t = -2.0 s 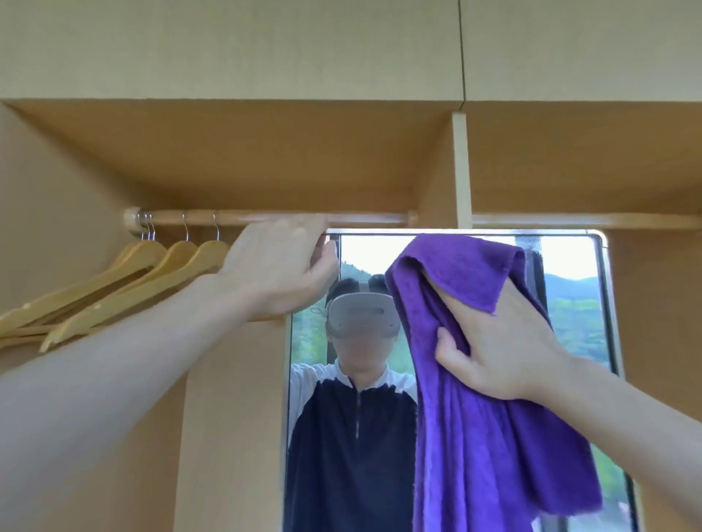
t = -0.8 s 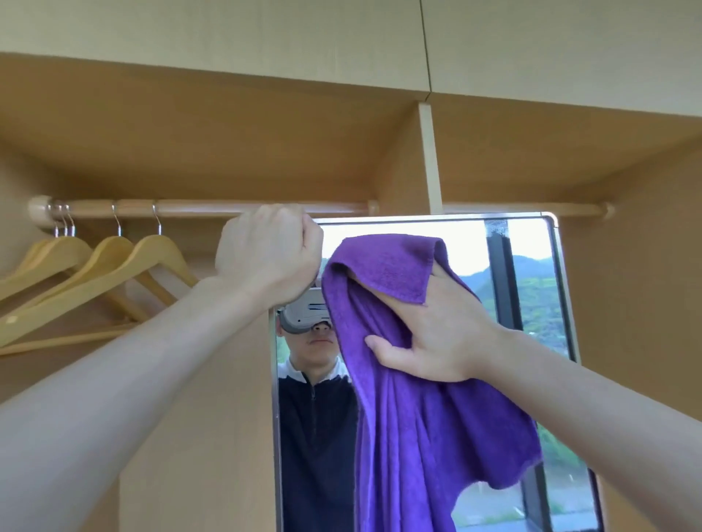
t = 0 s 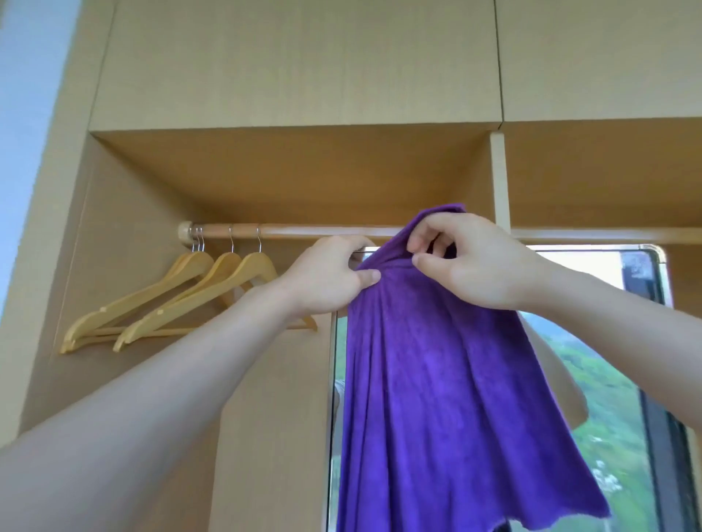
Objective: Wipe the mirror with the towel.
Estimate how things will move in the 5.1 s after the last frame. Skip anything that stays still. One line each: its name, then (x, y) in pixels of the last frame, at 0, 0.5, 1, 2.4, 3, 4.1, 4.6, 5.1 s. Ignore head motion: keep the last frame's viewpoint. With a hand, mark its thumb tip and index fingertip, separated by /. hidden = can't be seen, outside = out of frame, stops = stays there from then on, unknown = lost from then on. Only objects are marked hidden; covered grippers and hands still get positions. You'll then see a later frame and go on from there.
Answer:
purple towel: (444, 384) (428, 387) (466, 382) (370, 381) (417, 392) (403, 409) (466, 417) (577, 428)
left hand: (378, 272)/(376, 262) (351, 257)/(360, 230) (439, 348)/(417, 282) (404, 254)/(385, 257) (402, 332)/(385, 268) (428, 317)/(389, 259) (509, 364)/(482, 285) (628, 365)/(610, 283)
right hand: (413, 258)/(412, 254) (397, 248)/(422, 258) (402, 242)/(417, 256) (421, 257)/(439, 264) (437, 286)/(424, 252) (447, 282)/(435, 266) (528, 307)/(513, 255) (658, 332)/(640, 269)

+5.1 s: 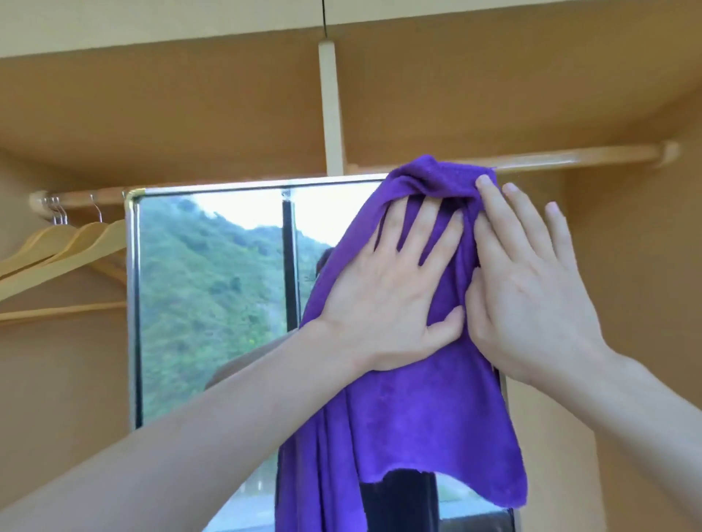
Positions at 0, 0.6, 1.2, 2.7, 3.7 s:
purple towel: (406, 367) (406, 500) (389, 386) (386, 423) (366, 486)
left hand: (458, 296)/(447, 210) (438, 457)/(438, 365) (393, 377)/(396, 279) (374, 412)/(356, 313) (376, 453)/(369, 333)
right hand: (478, 257)/(474, 191) (461, 430)/(472, 353) (465, 267)/(469, 192) (389, 290)/(424, 225) (402, 332)/(439, 267)

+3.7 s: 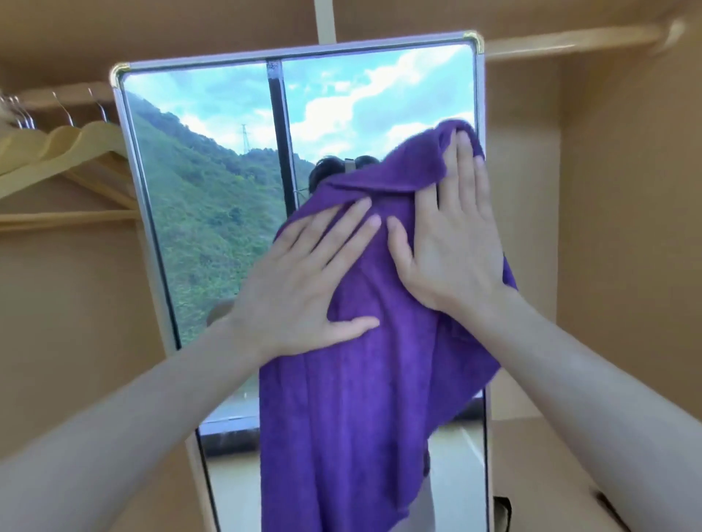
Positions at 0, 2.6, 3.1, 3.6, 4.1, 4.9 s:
purple towel: (367, 335) (260, 324) (295, 368) (340, 425) (360, 496) (358, 529)
left hand: (375, 313)/(367, 211) (261, 292)/(231, 203) (305, 370)/(288, 282) (343, 432)/(338, 350) (368, 476)/(374, 401) (353, 511)/(360, 444)
right hand: (397, 209)/(434, 145) (251, 206)/(292, 147) (304, 287)/(332, 223) (359, 354)/(407, 339) (399, 407)/(433, 367) (386, 455)/(426, 407)

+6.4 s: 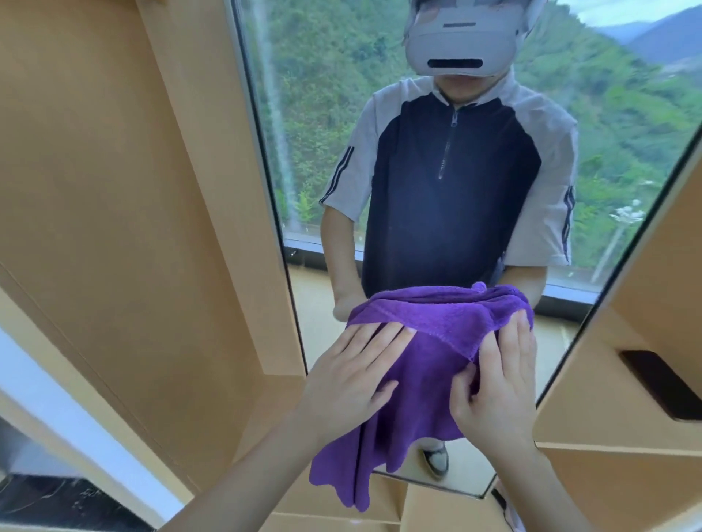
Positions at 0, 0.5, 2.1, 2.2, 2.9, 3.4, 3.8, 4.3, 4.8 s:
purple towel: (417, 373) (472, 379) hidden (408, 373) (340, 393) (348, 381) (358, 347) (404, 397) (419, 424)
left hand: (392, 378)/(404, 325) (441, 371)/(456, 330) unknown
right hand: (477, 363)/(480, 327) (500, 399)/(525, 338) unknown

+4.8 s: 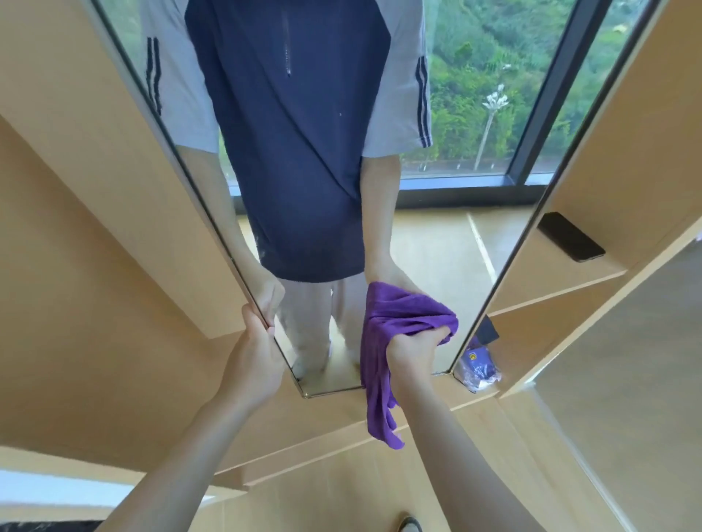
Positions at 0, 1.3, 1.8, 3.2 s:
purple towel: (393, 335) (337, 350) (344, 340) (348, 342)
left hand: (266, 336)/(266, 325) (319, 371)/(277, 335) (294, 350)/(269, 337) (295, 353)/(276, 324)
right hand: (400, 333)/(419, 315) (324, 355)/(333, 309) (345, 361)/(329, 322) (347, 360)/(347, 320)

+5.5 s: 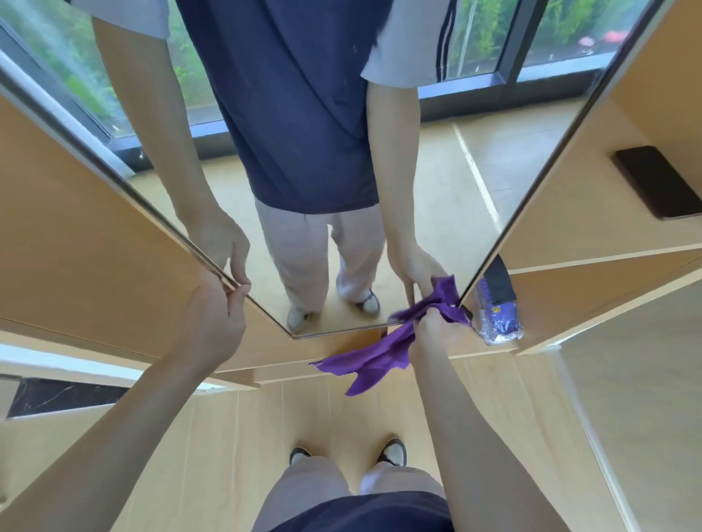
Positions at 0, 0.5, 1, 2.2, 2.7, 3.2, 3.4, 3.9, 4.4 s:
purple towel: hidden hidden (388, 321) (296, 316) (230, 288) (252, 263) (277, 261) (466, 217) (568, 164)
left hand: (241, 284)/(225, 274) (241, 284)/(225, 276) (240, 285)/(221, 269) (218, 290)/(228, 221) (243, 289)/(239, 239) (244, 236)/(241, 228) (257, 249)/(203, 237) (382, 202)/(409, 230) (516, 110)/(555, 110)

